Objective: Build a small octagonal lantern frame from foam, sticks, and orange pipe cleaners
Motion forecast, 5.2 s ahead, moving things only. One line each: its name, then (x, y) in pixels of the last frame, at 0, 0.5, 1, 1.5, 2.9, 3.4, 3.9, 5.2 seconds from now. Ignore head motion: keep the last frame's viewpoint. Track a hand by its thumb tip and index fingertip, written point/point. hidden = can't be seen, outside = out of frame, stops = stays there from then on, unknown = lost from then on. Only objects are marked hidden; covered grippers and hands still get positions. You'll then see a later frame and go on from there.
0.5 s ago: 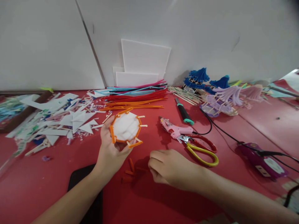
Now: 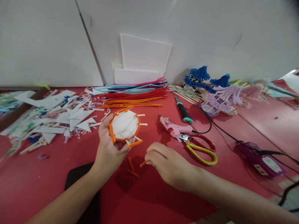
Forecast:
octagonal foam and stick lantern frame: (126, 126) (131, 130) (133, 132) (134, 133) hidden hidden hidden (143, 130)
short orange pipe cleaner piece: (143, 164) (164, 135) (160, 136) (161, 137) (161, 137) (161, 137) hidden (155, 127)
left hand: (134, 136)/(129, 124) (135, 141)/(121, 118) (137, 143)/(126, 119) (135, 144)/(127, 123) unknown
right hand: (150, 160)/(148, 166) (163, 136)/(165, 141) (162, 138)/(163, 144) (162, 139)/(164, 143) (163, 140)/(165, 144) (162, 139)/(164, 143) (168, 131)/(166, 129) (154, 153)/(151, 143)

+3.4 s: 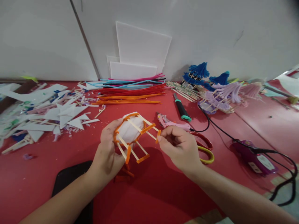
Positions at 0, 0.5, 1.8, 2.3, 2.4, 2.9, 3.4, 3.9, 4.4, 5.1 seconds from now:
octagonal foam and stick lantern frame: hidden hidden (139, 128) (132, 135) (132, 136) (136, 145) (140, 153) (142, 155) (142, 155) (141, 152)
short orange pipe cleaner piece: (158, 136) hidden (152, 126) (144, 124) (145, 128) (152, 143) (158, 156) (160, 160) (160, 161) (159, 154)
right hand: (159, 138)/(161, 142) (165, 130)/(163, 127) (151, 152)/(148, 142) (156, 158)/(155, 166) (157, 151)/(155, 156) (155, 148)/(148, 143) (167, 141)/(166, 143) (153, 135)/(151, 135) (149, 133)/(148, 137) (157, 135)/(152, 133)

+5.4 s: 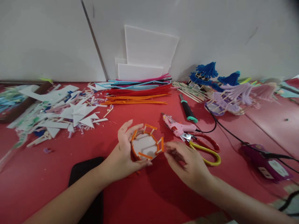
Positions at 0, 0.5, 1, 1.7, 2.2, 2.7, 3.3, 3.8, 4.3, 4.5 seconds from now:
octagonal foam and stick lantern frame: (145, 144) (143, 137) (144, 139) (147, 139) (144, 136) (140, 134) (148, 139) (142, 137) stops
pink hot glue gun: (177, 127) (177, 127) (177, 127) (177, 127) (177, 127) (177, 127) (188, 120) (190, 147) (180, 152) (180, 152)
short orange pipe cleaner piece: (163, 144) (157, 136) (152, 147) (151, 147) (144, 144) (143, 139) (141, 142) (141, 145) stops
left hand: (151, 161)/(134, 122) (142, 145)/(126, 117) (139, 140)/(123, 116) (131, 142)/(133, 124) (146, 149)/(130, 121) (143, 142)/(133, 125) (148, 153)/(143, 140) (146, 151)/(147, 150) (141, 149)/(147, 150) (141, 150)/(147, 149)
right hand: (168, 154)/(163, 148) (162, 150)/(157, 134) (158, 148)/(152, 143) (157, 150)/(154, 152) (163, 154)/(151, 152) (180, 139)/(172, 137) (190, 125)/(185, 120) (188, 149)/(183, 143) (184, 156)/(178, 151) (184, 156)/(179, 151)

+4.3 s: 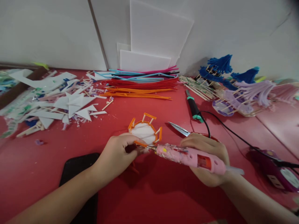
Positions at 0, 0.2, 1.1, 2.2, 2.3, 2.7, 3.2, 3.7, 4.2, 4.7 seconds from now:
octagonal foam and stick lantern frame: (143, 134) (143, 134) (142, 134) (143, 133) (143, 133) (143, 133) (146, 135) (146, 137) (140, 142) (144, 143)
pink hot glue gun: (187, 156) (187, 156) (192, 156) (199, 145) (199, 145) (204, 137) (178, 125) (182, 126) stops
short orange pipe cleaner piece: (140, 144) (140, 144) (140, 144) (140, 143) (140, 142) (139, 143) (151, 145) hidden hidden hidden
left hand: (140, 148)/(148, 149) (141, 148)/(148, 148) (144, 148)/(147, 147) (146, 148)/(147, 147) (146, 148)/(148, 146) (146, 148)/(146, 146) (141, 168)/(146, 144) (150, 161)/(151, 108) (147, 170)/(150, 115) (150, 154)/(157, 112)
right hand: (189, 159)/(183, 154) (189, 159)/(184, 154) (194, 158)/(186, 152) (200, 148)/(195, 144) (200, 148)/(196, 145) (203, 140)/(199, 135) (194, 130)/(185, 121) (154, 149)/(158, 131) (151, 146)/(150, 133) (152, 149)/(150, 135)

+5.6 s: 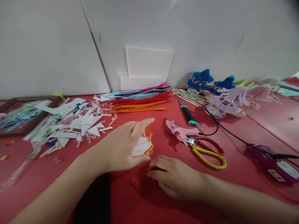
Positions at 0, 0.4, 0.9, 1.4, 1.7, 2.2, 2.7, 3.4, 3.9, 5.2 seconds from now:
octagonal foam and stick lantern frame: (142, 145) (142, 145) (142, 145) (142, 145) (142, 145) (142, 145) (142, 145) (142, 145) (142, 145) (141, 155)
pink hot glue gun: (179, 132) (179, 132) (179, 132) (179, 132) (179, 132) (178, 131) (176, 131) (187, 128) stops
short orange pipe cleaner piece: hidden (154, 181) (157, 179) (162, 146) (162, 148) (138, 115) (138, 119) (156, 134) (152, 141) (153, 145)
left hand: (147, 153)/(152, 121) (148, 159)/(154, 122) (146, 154)/(151, 121) (164, 165)/(163, 143) (155, 145)/(160, 146) (135, 117)/(133, 120) (138, 121)/(135, 126) (146, 131)/(148, 134) (146, 134)/(152, 140) (144, 141)/(146, 131)
right hand: (156, 178)/(147, 178) (161, 173)/(155, 178) (166, 171)/(155, 172) (171, 151)/(165, 148) (169, 152)/(166, 152) (188, 134)/(182, 122) (189, 141)/(183, 128) (172, 133)/(169, 133) (155, 142)/(154, 144) (157, 143)/(158, 147)

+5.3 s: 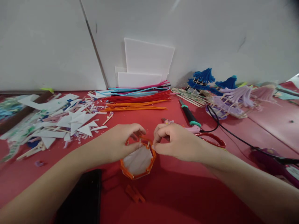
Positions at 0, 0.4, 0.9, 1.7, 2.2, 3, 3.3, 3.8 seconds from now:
octagonal foam and stick lantern frame: (138, 160) (138, 159) (138, 159) (138, 159) (140, 159) (138, 152) (138, 152) (146, 151)
short orange pipe cleaner piece: (152, 149) (152, 148) (152, 148) (153, 148) (151, 145) (147, 159) (146, 160) (149, 158)
left hand: (143, 143)/(145, 136) (143, 140)/(148, 140) (142, 138)/(148, 140) (138, 138)/(147, 140) (148, 149)/(141, 125) (122, 159)/(115, 126) (133, 169)/(116, 129) (132, 159)/(122, 150)
right hand: (156, 146)/(157, 150) (155, 146)/(156, 149) (156, 145)/(155, 148) (156, 145)/(155, 148) (165, 152)/(155, 140) (160, 165)/(150, 163) (156, 162)/(149, 161) (162, 160)/(162, 160)

